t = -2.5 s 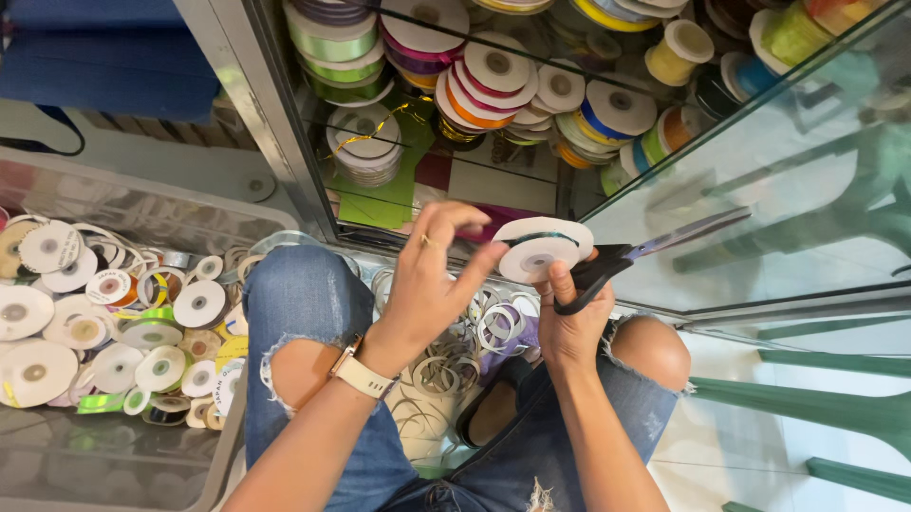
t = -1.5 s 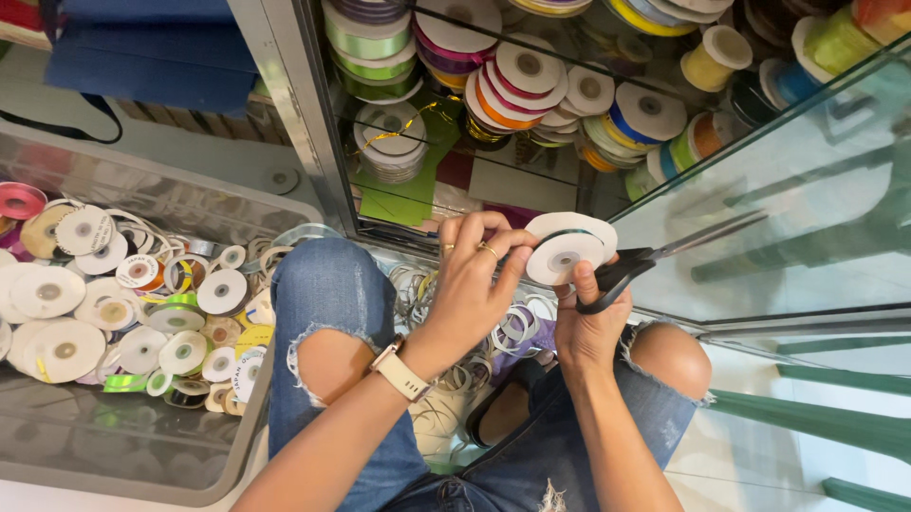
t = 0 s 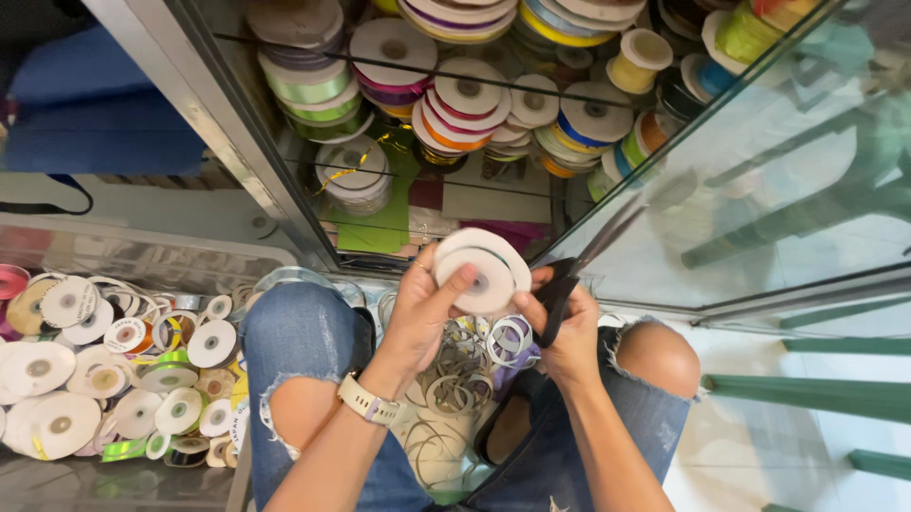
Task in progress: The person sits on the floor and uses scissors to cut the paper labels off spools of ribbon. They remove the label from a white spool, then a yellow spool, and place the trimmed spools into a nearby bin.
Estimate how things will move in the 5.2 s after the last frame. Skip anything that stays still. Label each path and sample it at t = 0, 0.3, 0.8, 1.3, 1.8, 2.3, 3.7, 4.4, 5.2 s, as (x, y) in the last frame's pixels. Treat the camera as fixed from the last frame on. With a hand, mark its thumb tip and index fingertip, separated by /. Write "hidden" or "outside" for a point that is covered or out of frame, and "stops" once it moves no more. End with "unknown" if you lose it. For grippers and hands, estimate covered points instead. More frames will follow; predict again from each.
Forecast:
black-handled scissors: (572, 273) (495, 303) (494, 302) (507, 308) (522, 316) (526, 314) (559, 328) (583, 347) (579, 355)
white spool of thin dark green ribbon: (481, 273) (423, 241) (433, 246) (443, 252) (461, 266) (469, 271) (498, 303) (498, 321) (501, 332)
left hand: (469, 268)/(463, 255) (400, 238)/(393, 234) (412, 242)/(403, 243) (423, 242)/(412, 241) (441, 255)/(430, 253) (453, 258)/(443, 255) (492, 292)/(479, 282) (501, 318)/(490, 305) (507, 336)/(499, 317)
right hand: (515, 295)/(533, 274) (470, 354)/(465, 322) (471, 348)/(474, 331) (480, 351)/(496, 350) (499, 381)/(502, 354) (502, 371)/(515, 361) (541, 389)/(556, 368) (570, 410)/(595, 393) (570, 431)/(581, 395)

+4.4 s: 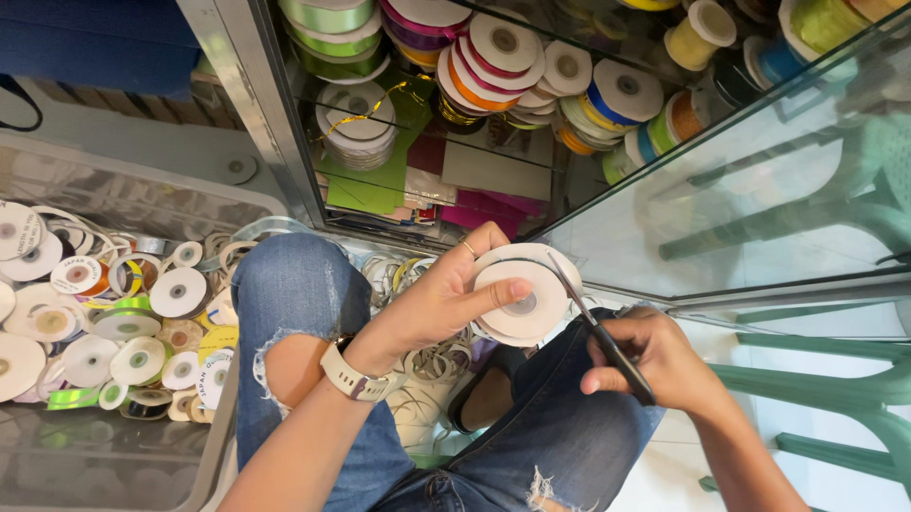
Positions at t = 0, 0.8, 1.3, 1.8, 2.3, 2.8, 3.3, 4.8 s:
black-handled scissors: (594, 327) (588, 335) (588, 331) (600, 342) (614, 308) (569, 287) (574, 303) (597, 336)
white spool of thin dark green ribbon: (524, 294) (521, 306) (521, 309) (518, 322) (546, 264) (522, 241) (529, 267) (533, 315)
left hand: (529, 292)/(515, 278) (530, 311)/(518, 291) (532, 317)/(522, 293) (528, 333)/(522, 303) (529, 302)/(528, 241) (502, 243)/(507, 222) (512, 267)/(519, 245) (525, 311)/(542, 286)
right hand: (576, 388)/(600, 373) (575, 408)/(584, 374) (574, 398)/(598, 371) (586, 405)/(611, 382) (584, 368)/(603, 362) (544, 354)/(530, 320) (540, 353)/(549, 339) (580, 405)/(599, 374)

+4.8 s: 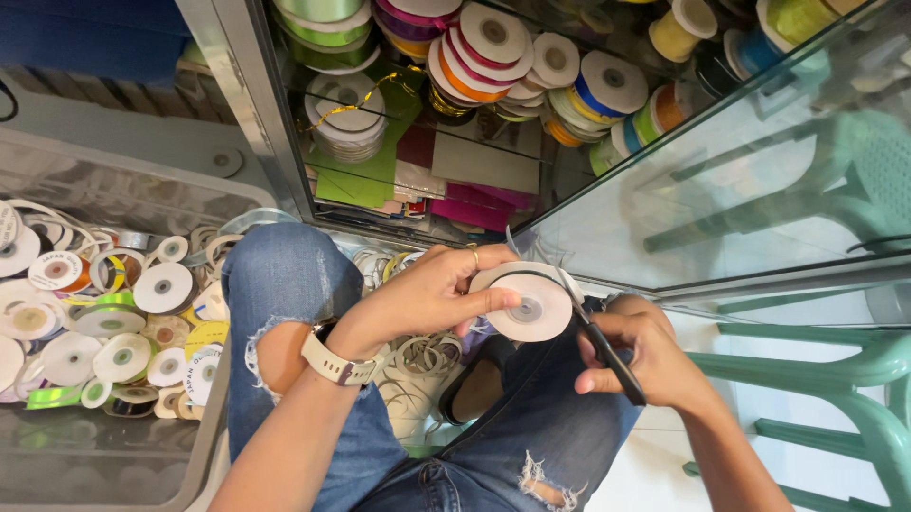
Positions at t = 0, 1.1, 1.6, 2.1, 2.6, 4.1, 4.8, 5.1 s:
black-handled scissors: (587, 323) (568, 282) (539, 274) (546, 278) (564, 302) (588, 321) (568, 305) (571, 310)
white spool of thin dark green ribbon: (525, 302) (515, 224) (492, 229) (496, 238) (506, 255) (515, 292) stops
left hand: (518, 298)/(533, 273) (512, 262)/(507, 215) (500, 237)/(495, 212) (509, 244)/(505, 212) (521, 267)/(522, 229) (526, 304)/(534, 263) (521, 292)/(529, 260) (522, 296)/(530, 265)
right hand: (570, 390)/(589, 360) (532, 327)/(549, 322) (507, 330)/(506, 309) (516, 329)/(527, 325) (542, 353)/(560, 345) (572, 370)/(591, 355) (546, 366)/(560, 346) (552, 370)/(565, 351)

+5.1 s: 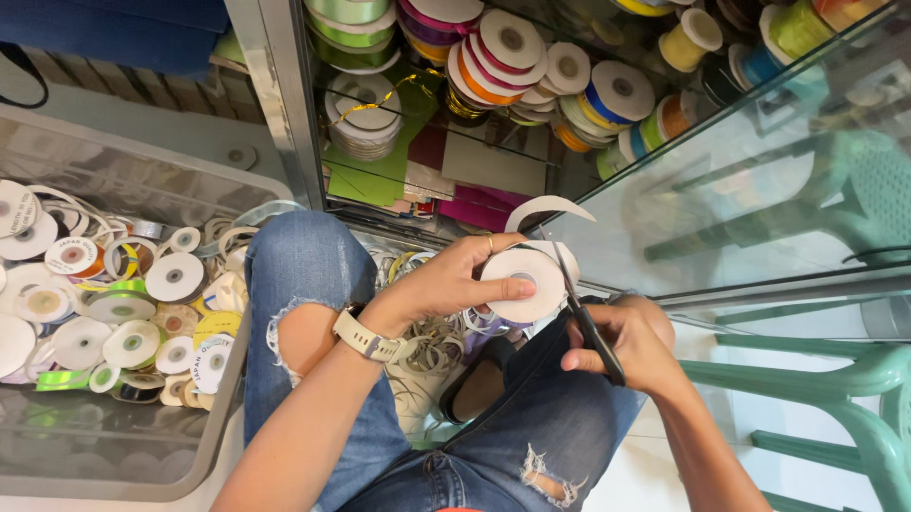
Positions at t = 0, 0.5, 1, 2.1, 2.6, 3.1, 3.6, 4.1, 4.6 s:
black-handled scissors: (578, 307) (588, 321) (562, 287) (574, 309) (580, 317) (587, 323) (585, 321) (582, 319) (597, 295)
white spool of thin dark green ribbon: (525, 283) (527, 290) (520, 249) (532, 283) (529, 290) (530, 294) (535, 286) (533, 294) (524, 282)
left hand: (535, 287)/(542, 259) (530, 292)/(541, 267) (537, 250)/(532, 240) (551, 293)/(553, 273) (545, 301)/(550, 277) (545, 310)/(554, 285) (550, 303)/(550, 282) (552, 310)/(551, 290) (542, 290)/(543, 266)
right hand: (558, 364)/(571, 347) (568, 369)/(585, 354) (537, 337)/(529, 312) (540, 357)/(549, 338) (558, 372)/(569, 356) (569, 382)/(581, 363) (567, 382)/(566, 353) (559, 375)/(571, 356) (575, 341)/(584, 334)

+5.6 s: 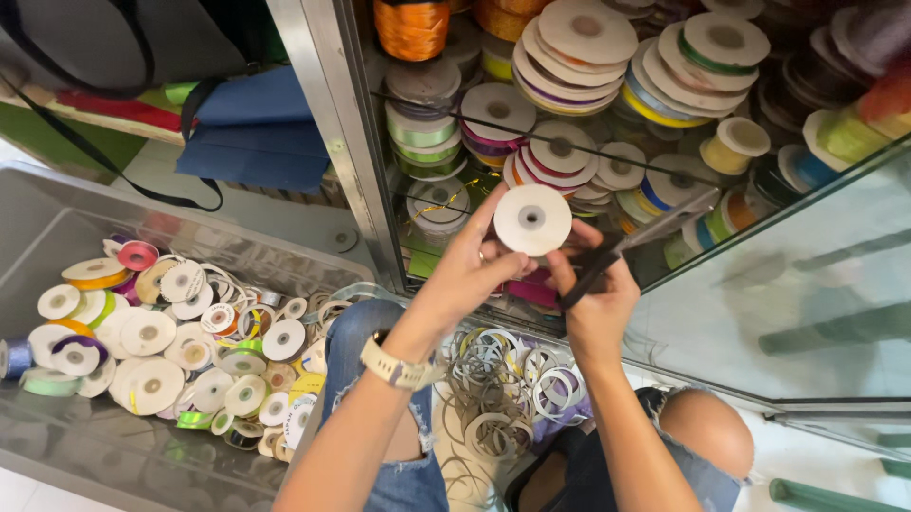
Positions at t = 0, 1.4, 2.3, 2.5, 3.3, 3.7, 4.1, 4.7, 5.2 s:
black-handled scissors: (615, 250) (583, 232) (307, 325) (295, 336) (280, 354) (287, 350) (291, 350) (236, 320) (260, 286)
white spool of thin dark green ribbon: (532, 219) (575, 157) stops
yellow CLASSIC ribbon spool: (306, 385) (306, 385) (306, 385) (292, 375) (291, 402) (267, 430) (285, 425) (152, 378) (153, 362)
left hand: (523, 260)/(502, 194) (453, 213)/(448, 168) (320, 357)/(319, 341) (330, 374)/(311, 351) (346, 411)/(322, 382) (320, 412)/(317, 381) (311, 387)/(311, 391) (230, 370)/(223, 339) (208, 353)/(213, 328)
right hand: (543, 253)/(574, 225) (543, 224)/(553, 219) (320, 344)/(342, 321) (307, 347)/(327, 329) (294, 362)/(314, 345) (302, 357)/(320, 339) (305, 358)/(322, 339) (213, 355)/(269, 325) (256, 330)/(277, 299)

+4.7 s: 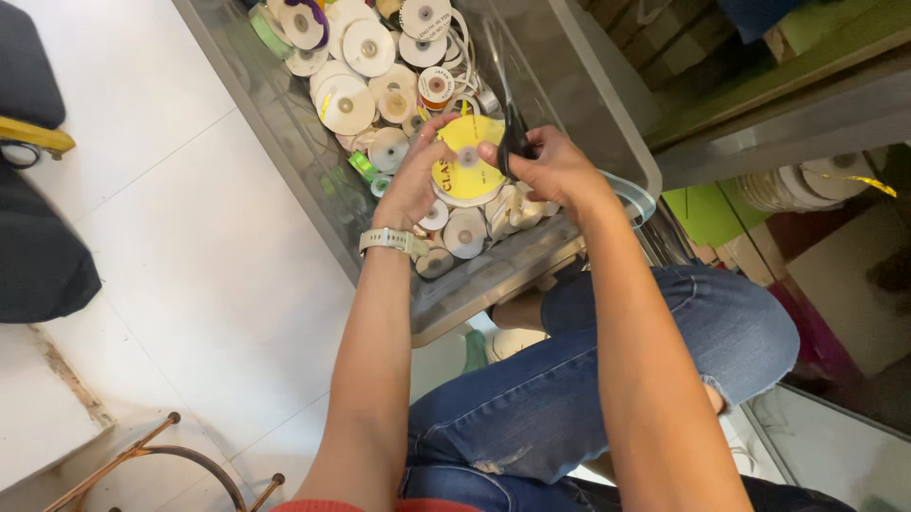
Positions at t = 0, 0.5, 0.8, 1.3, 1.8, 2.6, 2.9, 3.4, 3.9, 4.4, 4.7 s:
black-handled scissors: (511, 121) (551, 95) (543, 96) (579, 84) (588, 75) (575, 79) (570, 82) (557, 73) (639, 33) outside outside
yellow CLASSIC ribbon spool: (468, 158) (493, 145) (498, 155) (510, 130) (513, 115) (505, 115) (502, 119) (498, 121) (599, 90) outside outside
white spool of lime green ribbon: (428, 168) (428, 168) (428, 168) (428, 168) (428, 168) (410, 163) (408, 158) (425, 133) hidden outside outside
left hand: (450, 159)/(455, 118) (461, 134)/(467, 104) (500, 163)/(478, 127) (430, 192)/(412, 184) (411, 193)/(400, 192) (425, 178)/(402, 182) (413, 173)/(383, 170) (423, 157)/(413, 137) (508, 177)/(531, 135) outside (894, 446)/outside
right hand: (479, 148)/(524, 145) (514, 144)/(549, 121) (517, 152)/(549, 128) (537, 131)/(571, 117) (536, 119)/(575, 109) (528, 121)/(566, 109) (523, 125)/(560, 111) (517, 124)/(552, 105) (582, 86)/(625, 76) (816, 148)/(902, 112) outside

